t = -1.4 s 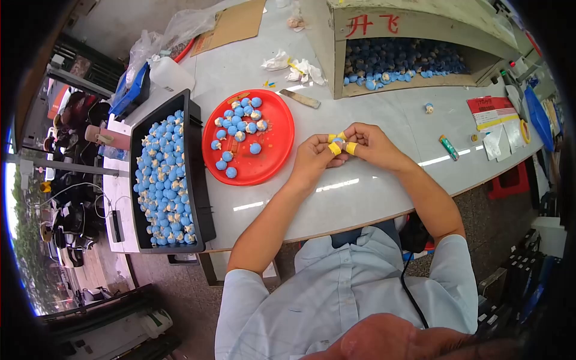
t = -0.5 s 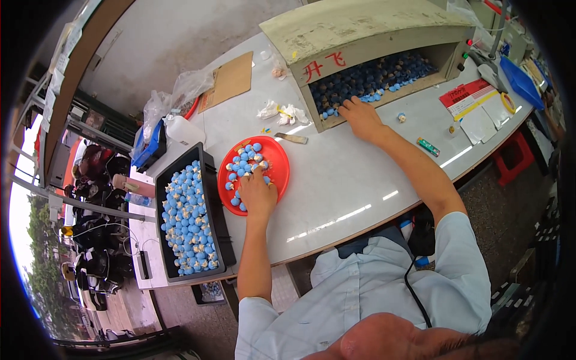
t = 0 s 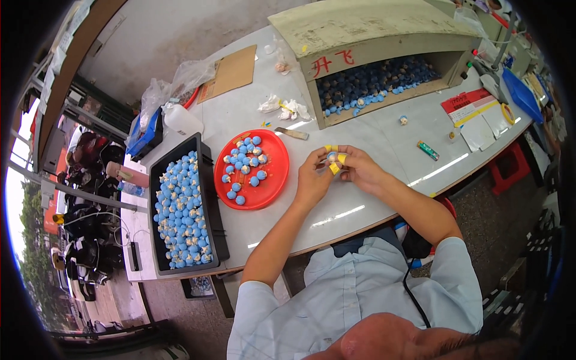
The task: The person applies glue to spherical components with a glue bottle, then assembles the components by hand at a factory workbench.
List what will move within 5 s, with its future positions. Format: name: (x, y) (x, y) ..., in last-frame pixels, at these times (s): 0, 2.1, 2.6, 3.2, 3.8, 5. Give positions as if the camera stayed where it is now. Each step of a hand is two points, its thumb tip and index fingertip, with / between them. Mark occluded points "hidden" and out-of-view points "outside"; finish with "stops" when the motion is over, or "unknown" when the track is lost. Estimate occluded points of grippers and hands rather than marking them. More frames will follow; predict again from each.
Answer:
blue and cream ball figure: (332, 158) (333, 177) (330, 175) (328, 175) hidden (328, 174)
small glue bottle with blue tip: (455, 134) (350, 170) (351, 175) (348, 177) (349, 176) (368, 140)
left hand: (339, 164)/(329, 148) (333, 177)/(335, 171) (329, 176)/(331, 169) (327, 175)/(328, 168) unknown
right hand: (339, 155)/(334, 150) (347, 173)/(348, 164) (346, 178)/(346, 169) (344, 180)/(346, 172) (344, 179)/(346, 169) (367, 146)/(372, 133)

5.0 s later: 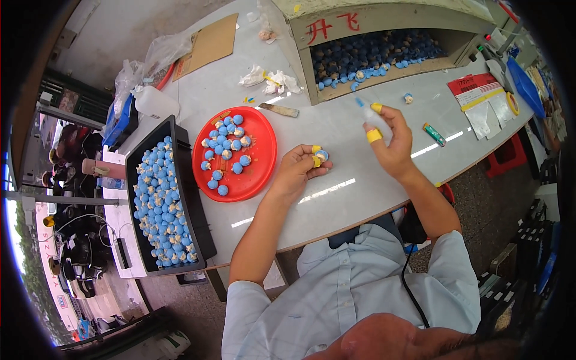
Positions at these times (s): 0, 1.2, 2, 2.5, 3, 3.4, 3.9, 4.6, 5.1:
blue and cream ball figure: (322, 156) (320, 152) (321, 143) (322, 144) (323, 146) (323, 145) (324, 145) (325, 146) (323, 153)
small glue bottle with blue tip: (374, 121) (461, 119) stops
left hand: (318, 156)/(321, 150) (320, 153)/(319, 146) (316, 144)/(316, 139) stops
right hand: (371, 128)/(377, 113) (372, 96)/(369, 87) (326, 144)/(326, 134) (329, 144)/(328, 134) (336, 146)/(329, 137) (337, 146)/(330, 138) (336, 144)/(331, 138) (326, 147)/(329, 143) (322, 142)/(328, 152)

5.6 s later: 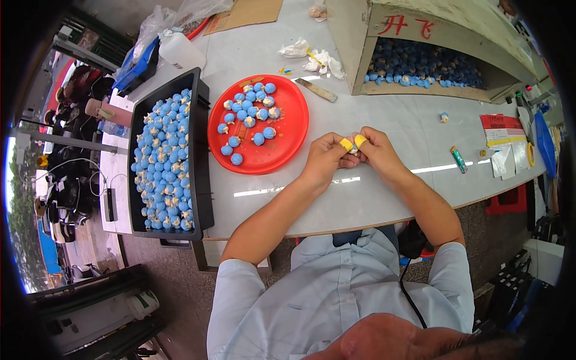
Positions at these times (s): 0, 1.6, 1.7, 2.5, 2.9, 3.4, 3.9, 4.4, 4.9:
right hand: (355, 135)/(360, 146) (360, 135)/(356, 135) (360, 135)/(356, 135) (358, 144)/(357, 143) stops

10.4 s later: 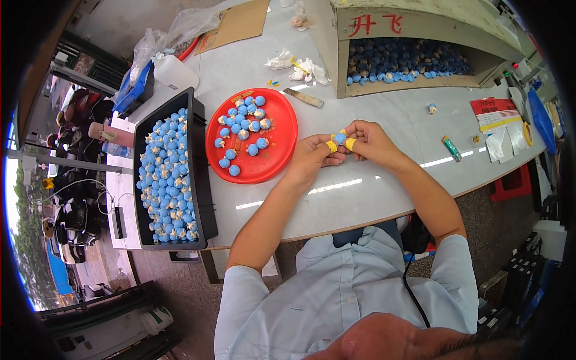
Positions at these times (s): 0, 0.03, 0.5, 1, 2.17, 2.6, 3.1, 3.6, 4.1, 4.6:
blue and cream ball figure: (340, 139) (340, 139) (338, 138) (271, 118) (242, 144) stops
small glue bottle with blue tip: (480, 138) (480, 138) (480, 138) (480, 138) (480, 138) (480, 138) (480, 138) (480, 138) (474, 138) (372, 119)
blue and cream ball figure: hidden hidden hidden hidden (360, 123) (345, 142) (338, 141) (336, 144) (339, 151) (339, 148)
small blue cap piece: (340, 138) (340, 138) (338, 136) (272, 116) hidden hidden hidden hidden hidden hidden
small blue cap piece: hidden hidden hidden hidden hidden hidden (358, 140) (384, 136) stops
left hand: (334, 142)/(339, 140) (334, 142)/(339, 140) (335, 141)/(338, 137) (267, 123)/(279, 116) (330, 138)/(333, 134) (341, 143)/(340, 135) (341, 140)/(341, 136) (334, 142)/(338, 137) (338, 150)/(343, 144) (337, 146)/(342, 139)
right hand: (348, 142)/(344, 138) (348, 142)/(344, 138) (346, 140)/(342, 135) (362, 114)/(357, 115) (363, 129)/(360, 115) (355, 150)/(348, 136) (363, 146)/(357, 132) (424, 146)/(430, 131) (470, 133)/(480, 133) (371, 125)/(372, 112)

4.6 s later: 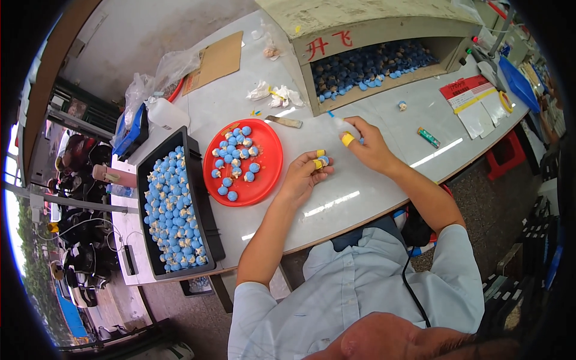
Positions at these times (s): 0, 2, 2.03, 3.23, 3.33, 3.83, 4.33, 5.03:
small glue bottle with blue tip: (347, 129) (345, 163) (345, 163) (358, 141) (364, 130) (458, 121) (453, 122) (453, 122)
small blue cap piece: (362, 140) (362, 140) (362, 140) (362, 140) (362, 140) (362, 140) (362, 140) (325, 146)
right hand: (346, 134)/(346, 123) (345, 167)/(345, 159) (345, 167)/(344, 159) (356, 150)/(359, 135) (364, 139)/(366, 123) (452, 120)/(458, 117) (410, 135)/(407, 125) (330, 142)/(325, 139)

